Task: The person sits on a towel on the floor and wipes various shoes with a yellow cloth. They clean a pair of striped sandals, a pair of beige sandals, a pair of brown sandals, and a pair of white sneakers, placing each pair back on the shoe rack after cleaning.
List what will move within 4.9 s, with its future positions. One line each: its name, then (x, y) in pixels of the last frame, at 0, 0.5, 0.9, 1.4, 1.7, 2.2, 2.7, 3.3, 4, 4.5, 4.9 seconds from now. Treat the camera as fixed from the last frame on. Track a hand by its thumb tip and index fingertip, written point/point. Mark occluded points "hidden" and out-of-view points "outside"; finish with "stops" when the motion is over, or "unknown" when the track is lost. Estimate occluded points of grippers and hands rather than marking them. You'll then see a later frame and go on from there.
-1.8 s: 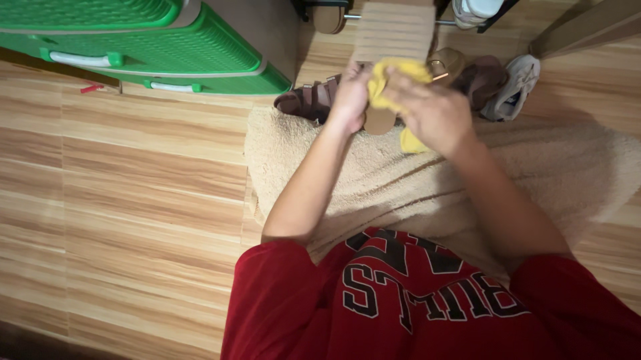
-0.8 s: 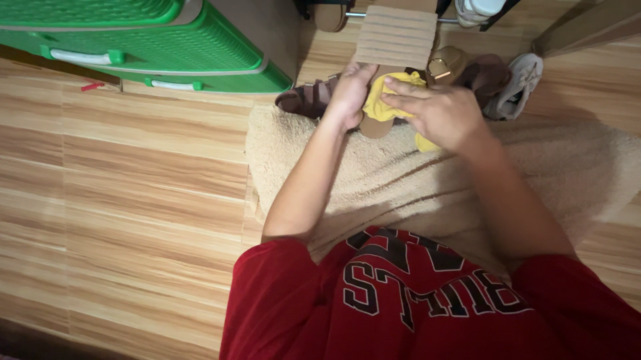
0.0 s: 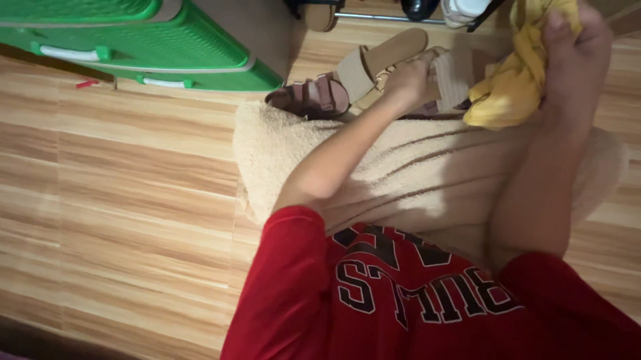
yellow cloth: (516, 72) (526, 71) (524, 68) (531, 63) (524, 65) (463, 63) (447, 53) (423, 54) (363, 99) (360, 113) (368, 121)
striped slide sandal: (376, 60) (376, 60) (376, 60) (382, 57) (379, 63) (393, 73) (387, 75) (377, 63) (363, 52) (338, 45) (349, 53)
left hand: (431, 74)/(434, 53) (425, 70)/(432, 48) (353, 48)/(348, 41) (361, 72)/(350, 44) (357, 67)/(357, 46) (380, 74)/(378, 53) (373, 72)/(376, 55) (364, 57)/(363, 39) (348, 46)/(346, 28) (324, 39)/(321, 22) (335, 47)/(336, 37)
right hand: (557, 15)/(550, 17) (580, 5)/(566, 9) (572, 2)/(563, 6) (572, 5)/outside (560, 12)/outside (460, 48)/(466, 19) (452, 50)/(447, 26) (448, 57)/(441, 31) (379, 121)/(366, 106) (369, 129)/(358, 120) (370, 113)/(367, 102)

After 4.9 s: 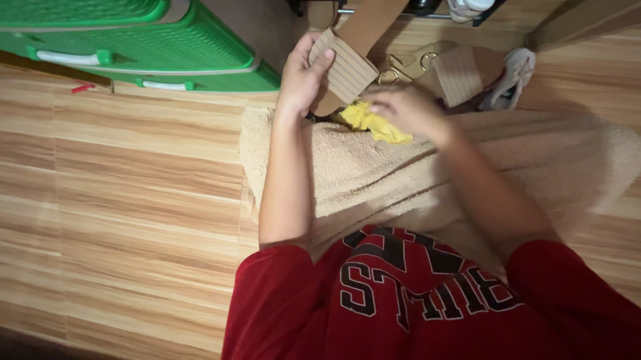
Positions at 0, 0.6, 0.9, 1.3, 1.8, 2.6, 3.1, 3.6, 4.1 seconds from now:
yellow cloth: (373, 122) (388, 118) stops
striped slide sandal: (451, 79) (451, 79) (461, 78) (511, 37) (461, 52) (442, 70) (392, 55) (355, 16) outside
striped slide sandal: (351, 55) (363, 69) (361, 72) (363, 75) (366, 76) (378, 90) (373, 87) (363, 53) (352, 6)
left hand: (333, 50)/(334, 39) (343, 61)/(344, 56) (343, 58)/(344, 56) (344, 60)/(343, 63) (358, 56)/(359, 47) (373, 75)/(369, 56) (354, 100)/(353, 93) (359, 79)/(349, 69) (321, 37)/(313, 24)
right hand: (371, 113)/(366, 103) (472, 46)/(488, 49) (482, 41)/(492, 44) (551, 1)/outside (492, 11)/(490, 2) (476, 28)/(468, 33) (417, 59)/(399, 63) (372, 82)/(372, 68) (359, 34)/(366, 15)

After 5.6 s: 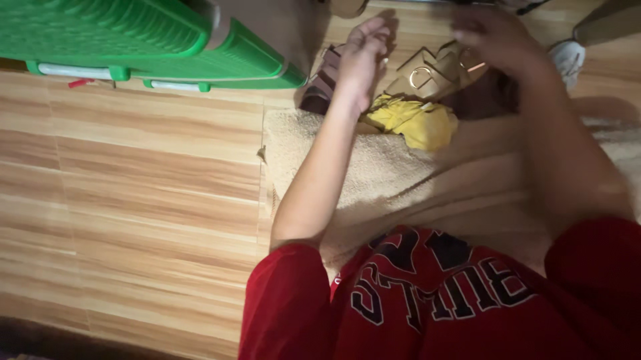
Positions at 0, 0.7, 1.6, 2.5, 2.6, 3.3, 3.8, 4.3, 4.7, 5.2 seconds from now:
yellow cloth: (414, 121) (414, 121) (414, 121) (414, 121) (414, 121) (414, 121) (414, 121) (379, 114) (451, 97) (445, 54)
beige sandal with gold buckle: (416, 80) (427, 83) (431, 84) (422, 89) (421, 89) (410, 86) (392, 75) (379, 68) (393, 60) (402, 76)
beige sandal with gold buckle: (463, 62) (468, 64) (466, 61) (465, 83) (462, 85) (461, 83) (450, 82) (451, 77) hidden hidden
left hand: (382, 41)/(384, 22) (417, 69)/(398, 53) (428, 101)/(424, 69) (437, 81)/(430, 67) (435, 85)/(433, 66) (416, 82)/(420, 66) (386, 67)/(379, 45) (361, 64)/(356, 55) (372, 52)/(368, 47) (400, 62)/(399, 48)
right hand: (458, 37)/(456, 25) (480, 63)/(486, 55) (466, 60)/(483, 45) (458, 65)/(479, 34) (453, 71)/(459, 47) (460, 87)/(456, 61) (450, 76)/(463, 46) (387, 125)/(377, 97) (480, 106)/(466, 72) (441, 76)/(433, 45)

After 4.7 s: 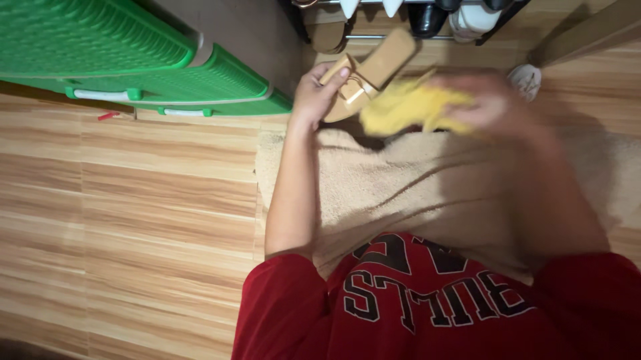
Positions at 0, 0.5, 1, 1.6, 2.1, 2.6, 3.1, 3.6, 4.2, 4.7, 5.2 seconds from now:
yellow cloth: (413, 106) (404, 68) (412, 65) (434, 49) (444, 64) (469, 66) (412, 79) (419, 73) (413, 79) (520, 58) (544, 48)
beige sandal with gold buckle: (367, 77) (376, 90) (378, 92) (386, 87) (400, 105) (390, 77) (373, 70) (382, 77) (381, 86) (361, 81) (374, 81)
left hand: (347, 71)/(346, 68) (371, 78)/(372, 67) (374, 78)/(375, 67) (374, 79)/(375, 70) (386, 95)/(389, 84) (377, 85)/(386, 81) (387, 86)/(390, 85) (384, 95)/(384, 87) (377, 94)/(375, 79) (351, 85)/(347, 73) (364, 67)/(361, 50)
right hand: (444, 115)/(430, 86) (408, 89)/(396, 63) (417, 92)/(409, 64) (442, 70)/(449, 37) (449, 68)/(449, 32) (485, 53)/(490, 24) (414, 89)/(425, 49) (430, 84)/(429, 43) (419, 76)/(427, 55) (510, 45)/(518, 19) (511, 41)/(524, 15)

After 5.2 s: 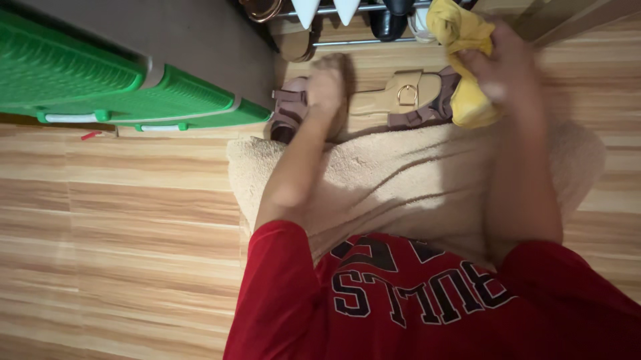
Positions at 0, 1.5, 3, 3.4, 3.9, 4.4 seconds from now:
yellow cloth: (466, 62) (462, 63) (370, 101) (361, 99) (353, 114) (362, 96)
beige sandal with gold buckle: (398, 95) (395, 75) (363, 68) (354, 61) (342, 64) (344, 72)
left hand: (335, 77)/(331, 60) (383, 91)/(380, 76) (361, 76)/(346, 54) (347, 71)/(334, 50) (328, 64)/(327, 47) (365, 79)/(371, 66)
right hand: (463, 51)/(474, 26) (485, 42)/(494, 11) (386, 108)/(372, 95) (374, 111)/(357, 100) (378, 129)/(349, 121) (375, 111)/(367, 88)

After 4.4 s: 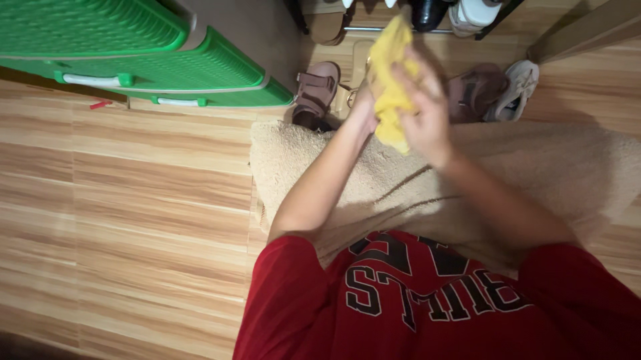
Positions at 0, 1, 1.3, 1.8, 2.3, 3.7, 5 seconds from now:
yellow cloth: (392, 82) (390, 76) (454, 106) (456, 117) stops
beige sandal with gold buckle: (358, 75) (358, 75) (358, 75) (358, 75) (360, 89) (380, 135) (392, 124)
beige sandal with gold buckle: (367, 57) (371, 73) (386, 70) (406, 77) (438, 51) (428, 77) (430, 83)
left hand: (389, 65)/(395, 52) (387, 59)/(401, 64) (376, 66)/(383, 58) (390, 66)/(390, 62) (373, 111)/(346, 86) (382, 119)/(384, 111) (367, 105)/(363, 88)
right hand: (401, 99)/(396, 74) (405, 85)/(382, 71) (441, 100)/(440, 80) (446, 49)/(442, 37) (480, 25)/(482, 16) (470, 40)/(456, 40) (467, 53)/(452, 44)

